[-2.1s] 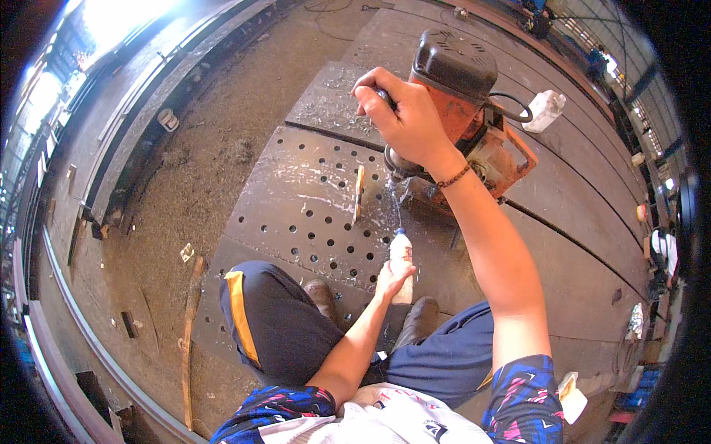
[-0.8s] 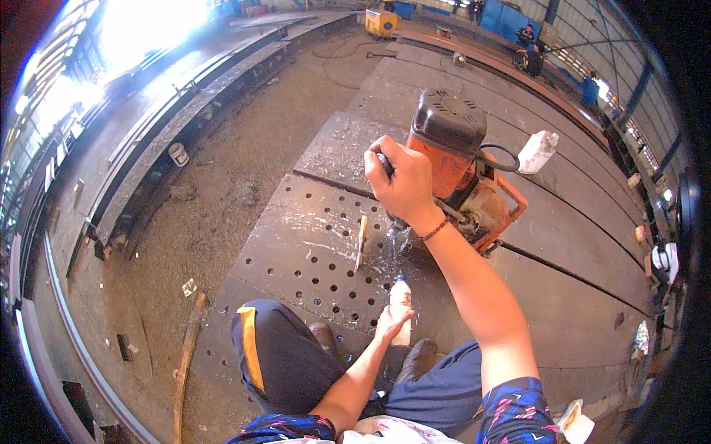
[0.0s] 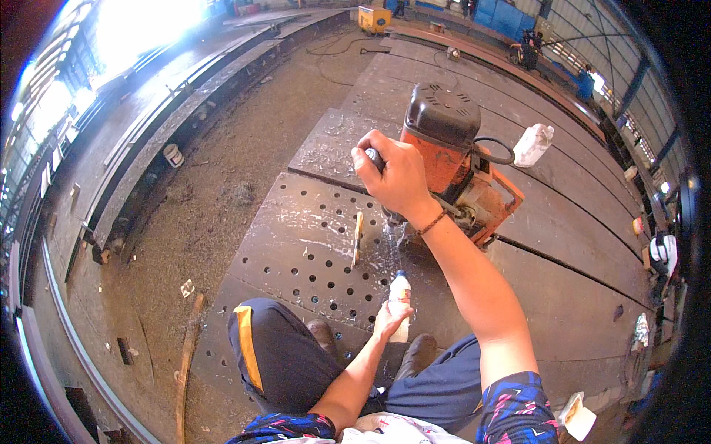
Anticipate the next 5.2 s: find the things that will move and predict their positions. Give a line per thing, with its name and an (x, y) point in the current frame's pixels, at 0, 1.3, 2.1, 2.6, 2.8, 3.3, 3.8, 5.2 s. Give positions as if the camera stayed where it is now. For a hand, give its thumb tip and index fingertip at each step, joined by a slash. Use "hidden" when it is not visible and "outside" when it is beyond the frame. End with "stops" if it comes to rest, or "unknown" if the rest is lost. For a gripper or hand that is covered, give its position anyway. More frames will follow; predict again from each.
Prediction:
white plastic bottle with blue cap: (400, 305) (401, 320) (413, 321) (404, 322) (403, 322) (404, 309) (415, 288) (367, 294)
drill's metal feed lever with black grip: (440, 202) (435, 199) (425, 193) stops
left hand: (412, 310)/(394, 301) (392, 330)/(388, 307) (420, 151)/(391, 142) (411, 183)/(377, 189) (409, 188)/(378, 186) (410, 181)/(388, 167) (413, 171)/(397, 159) (405, 177)/(366, 172)
right hand: (354, 153)/(365, 151) (348, 157)/(365, 151) (421, 274)/(407, 256) (418, 339)/(401, 308) (406, 342)/(395, 309) (400, 318)/(393, 305) (413, 273)/(401, 281) (356, 291)/(362, 293)

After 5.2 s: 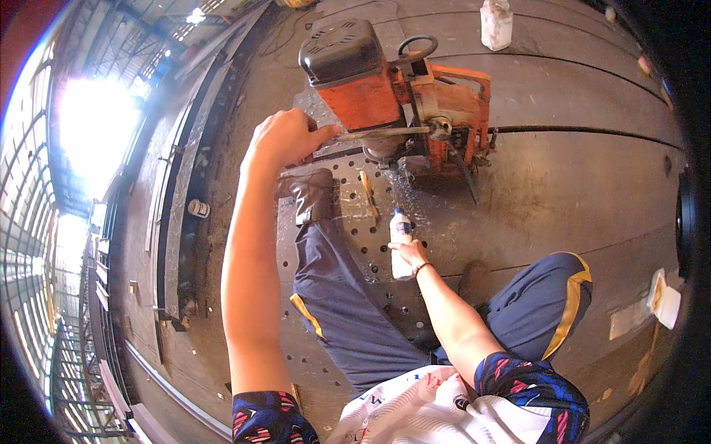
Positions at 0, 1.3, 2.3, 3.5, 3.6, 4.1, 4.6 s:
white plastic bottle with blue cap: (401, 244) (400, 242) (401, 240) (398, 245) (401, 243) (401, 243) (425, 212)
drill's metal feed lever with black grip: (375, 132) (415, 112) (380, 135) (362, 136) stops
left hand: (339, 130)/(307, 146) (405, 90)/(368, 75) (364, 142)/(341, 144) (340, 109)/(318, 113) (340, 109)/(318, 113) (338, 111)/(316, 114) (343, 115)/(320, 111)
right hand: (390, 246)/(399, 246) (388, 244)/(396, 245) (396, 232)/(404, 225) (391, 242)/(398, 243) (390, 241)/(398, 242) (391, 242)/(400, 240) (414, 220)/(434, 205)

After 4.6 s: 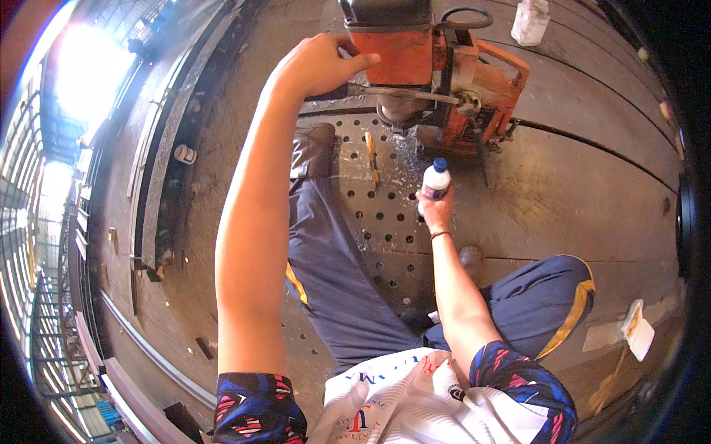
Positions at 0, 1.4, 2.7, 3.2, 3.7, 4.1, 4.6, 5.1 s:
white plastic bottle with blue cap: (434, 186) (444, 190) (444, 190) (428, 186) (402, 208) (406, 205) (403, 199) (410, 207)
small wooden-handled brush: (372, 158) (389, 167) (410, 206) stops
left hand: (379, 63)/(349, 56) (381, 58)/(355, 65) (374, 49)/(346, 60) (366, 52)/(340, 54) (361, 48)/(332, 56) (357, 49)/(329, 58) (346, 43)/(325, 55) (344, 57)/(319, 62)
right hand: (418, 192)/(441, 181) (376, 183)/(383, 176) (425, 218)/(436, 224) (419, 198)/(433, 187) (397, 208)/(400, 217) (398, 205)/(401, 213) (391, 201)/(395, 193) (391, 201)/(396, 193)

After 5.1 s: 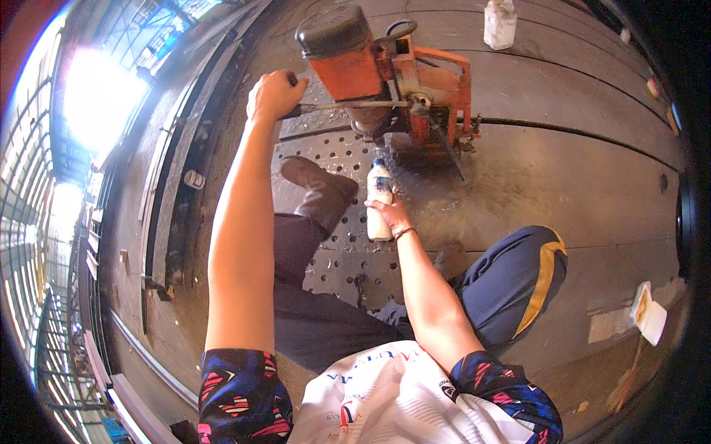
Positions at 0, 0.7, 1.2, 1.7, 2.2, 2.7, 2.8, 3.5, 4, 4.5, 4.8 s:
white plastic bottle with blue cap: (380, 201) (401, 214) (403, 209) (397, 208) (410, 218) stops
drill's metal feed lever with black grip: (347, 104) (375, 104) (360, 105) (351, 108) (348, 110) (354, 109) (351, 109) (351, 109) (355, 95) (366, 90) (359, 109)
left hand: (313, 81)/(296, 87) (339, 98)/(313, 111) (333, 93)/(317, 96) (317, 92)/(301, 111) (313, 94)/(296, 103) (311, 94)/(297, 105) (310, 93)/(296, 105) (311, 93)/(297, 107) (325, 74)/(303, 75) (340, 72)/(315, 69) (319, 109)/(303, 118)
right hand: (370, 202)/(376, 196) (398, 216)/(397, 217) (401, 234)/(405, 230) (404, 246)/(408, 240) (411, 245)/(416, 238) (406, 245)/(415, 237) (405, 246)/(415, 237) (406, 244)/(414, 238) (404, 242)/(413, 239) (406, 243)/(412, 239) (402, 241)/(412, 226)

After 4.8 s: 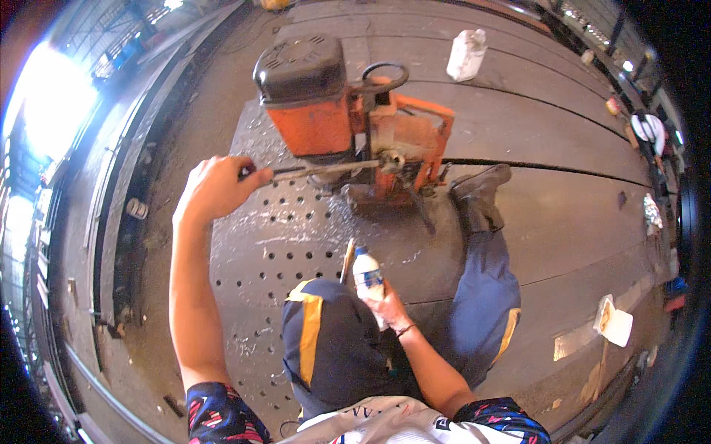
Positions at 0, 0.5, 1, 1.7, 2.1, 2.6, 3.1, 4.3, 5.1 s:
left hand: (269, 171)/(249, 178) (282, 179)/(259, 171) (278, 168)/(260, 158) (278, 166)/(261, 156) (275, 165)/(259, 158) (278, 167)/(261, 165) (277, 168)/(258, 174) stops
right hand: (359, 299)/(369, 282) (360, 302)/(369, 286) (366, 301)/(369, 297) (368, 299)/(372, 287) (369, 300)/(371, 292) stops

